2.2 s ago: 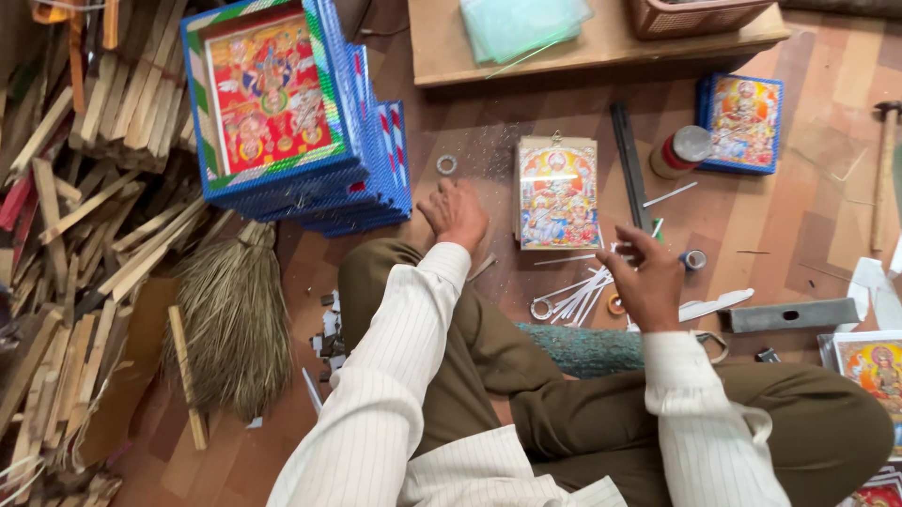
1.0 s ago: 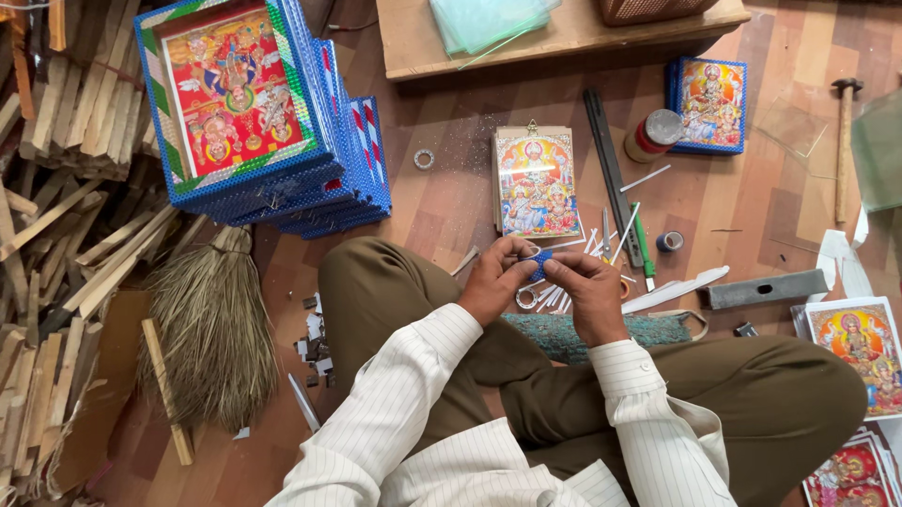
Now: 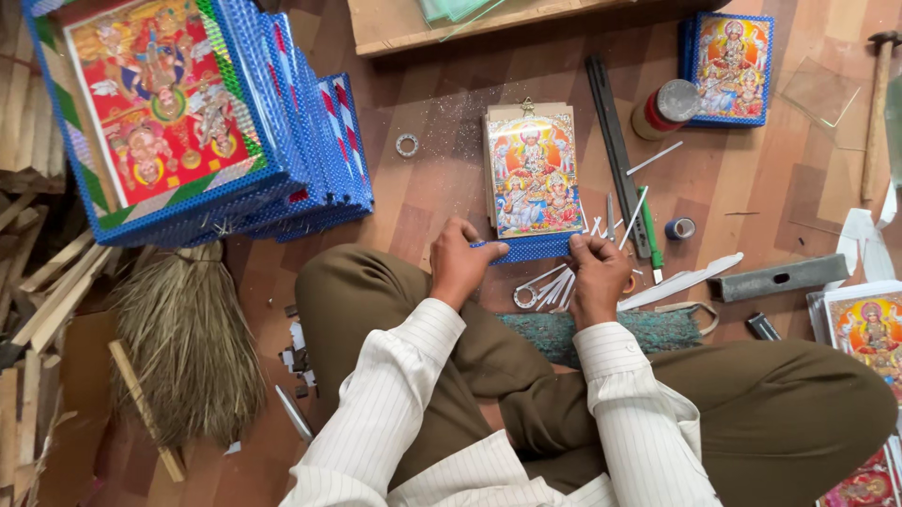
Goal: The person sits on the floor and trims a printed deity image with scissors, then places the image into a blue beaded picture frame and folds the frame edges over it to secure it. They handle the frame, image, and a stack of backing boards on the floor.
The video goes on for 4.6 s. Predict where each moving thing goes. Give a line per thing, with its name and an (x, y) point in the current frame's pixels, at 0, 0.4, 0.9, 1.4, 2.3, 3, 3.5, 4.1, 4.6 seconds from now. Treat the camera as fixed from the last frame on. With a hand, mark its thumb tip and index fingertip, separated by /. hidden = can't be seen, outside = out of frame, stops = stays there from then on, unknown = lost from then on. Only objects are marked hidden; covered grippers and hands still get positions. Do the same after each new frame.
left hand: (504, 244)/(475, 239) (503, 245)/(491, 238) (502, 243)/(491, 240) (503, 241)/(492, 238) (502, 238)/(493, 238) (513, 230)/(504, 234) (516, 229)/(508, 229) (532, 232)/(518, 209) (538, 231)/(527, 210)
right hand: (576, 231)/(576, 232) (582, 234)/(581, 235) (581, 231)/(582, 235) (582, 231)/(582, 235) (580, 229)/(579, 232) (524, 267)/(517, 231) (575, 252)/(575, 222) (559, 224)/(573, 194) (557, 235)/(569, 201)

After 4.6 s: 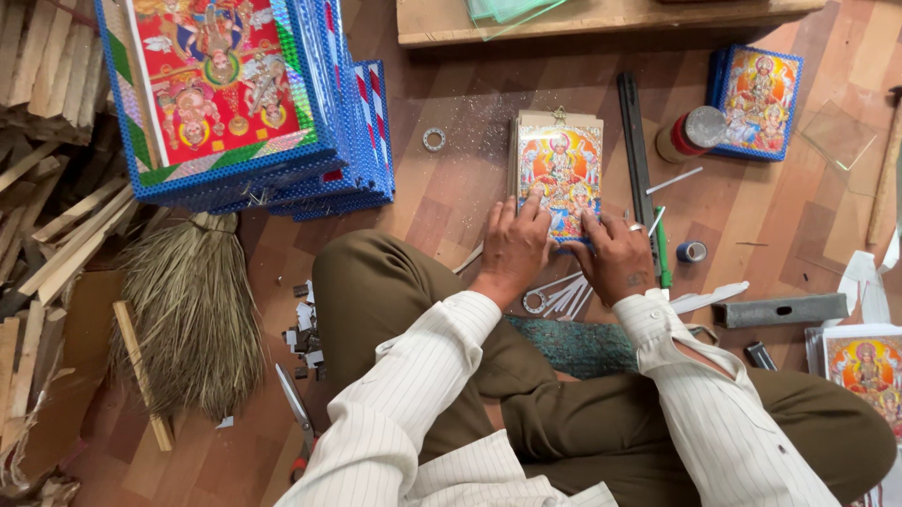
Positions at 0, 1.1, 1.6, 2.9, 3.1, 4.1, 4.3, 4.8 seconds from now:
glass-covered deity picture with backing: (560, 182) (557, 179) (573, 174) (581, 251) (581, 251) (578, 261) (575, 265) (567, 260)
left hand: (549, 239)/(541, 217) (528, 204)/(519, 177) (534, 196)/(527, 178) (556, 244)/(551, 236) (554, 238)/(553, 234) (556, 235)/(547, 247) stops
right hand: (567, 245)/(583, 212) (584, 221)/(587, 213) (597, 211)/(609, 201) (611, 251)/(612, 250) (615, 248)/(614, 245) (611, 257)/(611, 262) (613, 257)/(613, 263) (590, 274)/(604, 257)

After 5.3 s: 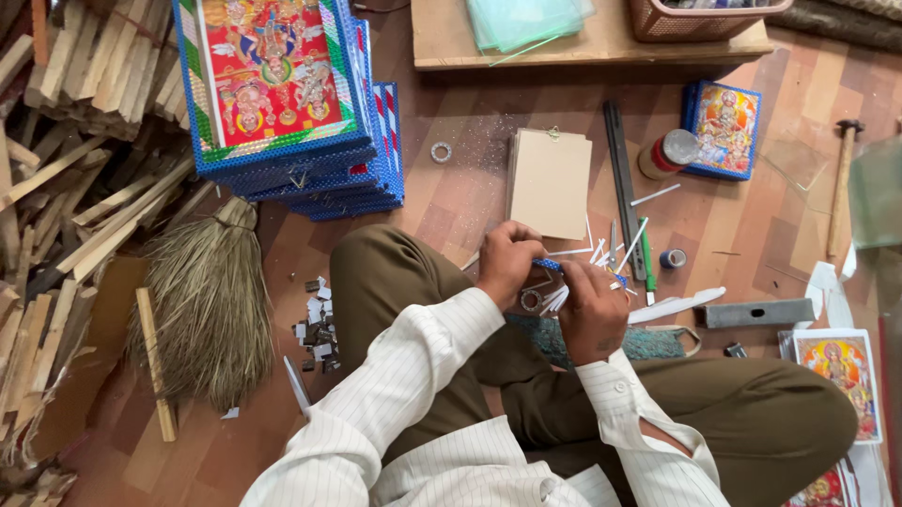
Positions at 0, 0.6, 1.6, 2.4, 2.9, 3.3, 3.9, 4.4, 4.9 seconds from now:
glass-covered deity picture with backing: (554, 268) (579, 267) (542, 268) (550, 252) (559, 212) (546, 216) stops
roll of blue dotted tape: hidden (601, 283) (583, 284) (585, 279) (586, 277) (569, 276) (573, 270) (574, 268) (538, 275)
left hand: (538, 246)/(536, 241) (541, 259)/(560, 234) (568, 284)/(576, 281) (509, 242)/(517, 239) (511, 192)/(492, 188) (508, 207)/(494, 194) (567, 299)/(574, 280) (573, 281)/(570, 275) (516, 281)/(517, 276)
right hand: (569, 281)/(564, 263) (605, 269)/(624, 248) (600, 277)/(598, 269) (577, 263)/(585, 247) (596, 233)/(588, 228) (580, 231)/(570, 227) stops

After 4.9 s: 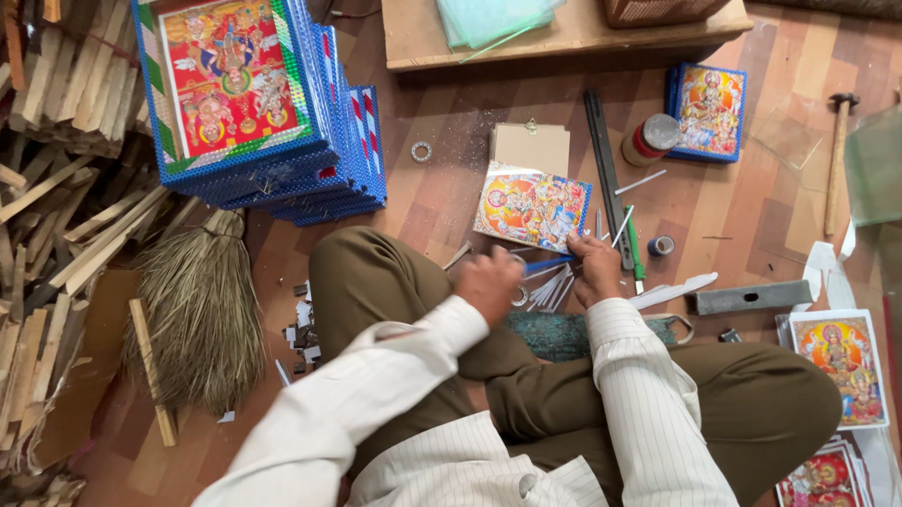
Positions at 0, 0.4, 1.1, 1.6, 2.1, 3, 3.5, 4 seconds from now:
roll of blue dotted tape: (530, 269) (482, 244) (487, 243) (482, 241) (479, 240) (476, 241) (476, 244) (480, 247)
left hand: (509, 276)/(509, 271) (478, 238)/(460, 236) (489, 235)/(482, 224) (484, 230)/(478, 228) (482, 230)/(476, 228) (480, 229)/(474, 226) (481, 234)/(475, 233) (486, 232)/(481, 230)
right hand: (568, 224)/(564, 224) (570, 222)/(566, 223) (576, 248)/(587, 233) (575, 245)/(586, 238) (574, 244)/(585, 236) (573, 242)/(584, 232) (562, 229)/(599, 236) (492, 223)/(502, 232)

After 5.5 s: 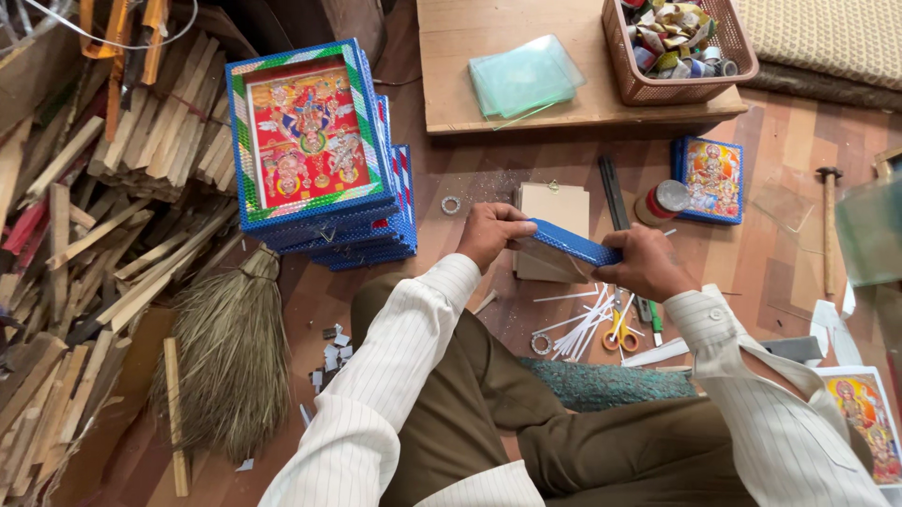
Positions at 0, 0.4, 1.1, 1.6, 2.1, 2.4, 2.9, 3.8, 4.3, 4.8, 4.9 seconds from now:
glass-covered deity picture with backing: (564, 249) (566, 256) (560, 253) (573, 261) (588, 264) (576, 254) (567, 251) (548, 255) (558, 247) (546, 250) (544, 250)
roll of blue dotted tape: hidden (622, 287) (621, 290) (616, 290) (631, 281) (631, 276) (634, 275) hidden hidden (610, 268) (608, 271)
left hand: (532, 224)/(530, 223) (535, 227)/(529, 233) (531, 217)/(510, 193) (577, 239)/(559, 242) (578, 238)/(565, 237) (579, 207)/(569, 179) (527, 218)/(523, 220) (522, 242)/(524, 234) (542, 255)/(561, 226) (598, 271)/(594, 266) (600, 274)/(602, 264)
right hand: (596, 274)/(604, 258) (603, 261)/(609, 267) (606, 252)/(607, 265) (602, 254)/(604, 267) (573, 280)/(571, 253) (575, 275)/(572, 248) (572, 266)/(572, 244) (577, 258)/(568, 245) (574, 256)/(575, 235) (619, 266)/(615, 258) (617, 266)/(619, 258)

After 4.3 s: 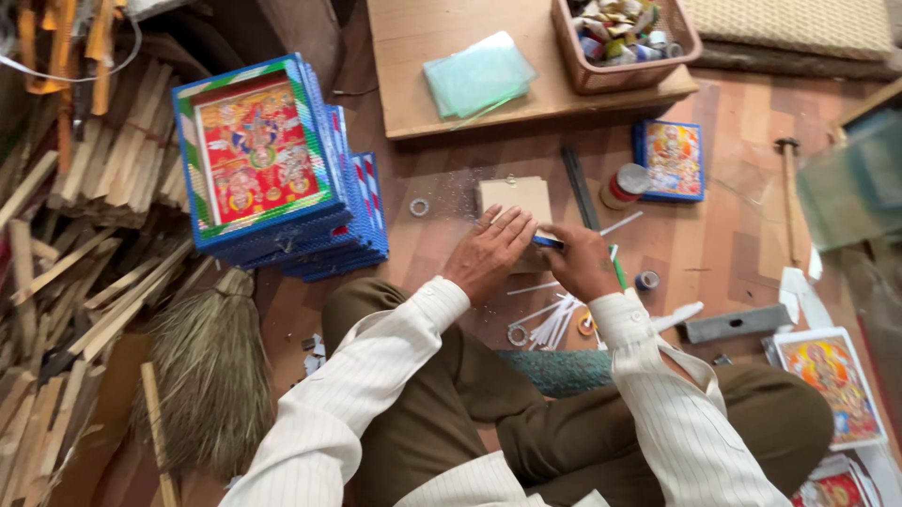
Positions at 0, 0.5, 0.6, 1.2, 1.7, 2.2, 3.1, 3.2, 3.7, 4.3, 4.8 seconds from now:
roll of blue dotted tape: hidden (585, 256) (583, 258) (598, 258) (577, 287) (557, 314) (547, 309) (546, 308) (542, 307) (493, 300) (490, 297)
left hand: (514, 249)/(530, 218) (572, 260)/(568, 255) (573, 262)/(575, 252) (568, 261)/(566, 253) (487, 225)/(490, 213) (508, 275)/(501, 274) (523, 320)/(524, 298) (521, 324)/(522, 299) (540, 328)/(542, 315) (491, 300)/(475, 301) (497, 294)/(487, 282)
right hand: (546, 247)/(545, 226) (592, 253)/(589, 245) (591, 253)/(593, 245) (589, 251)/(621, 240) (573, 244)/(571, 232) (558, 274)/(550, 271) (549, 267)/(540, 268) (548, 268)/(539, 268) (546, 266)/(539, 267) (547, 265)/(539, 265) (555, 300)/(561, 279)

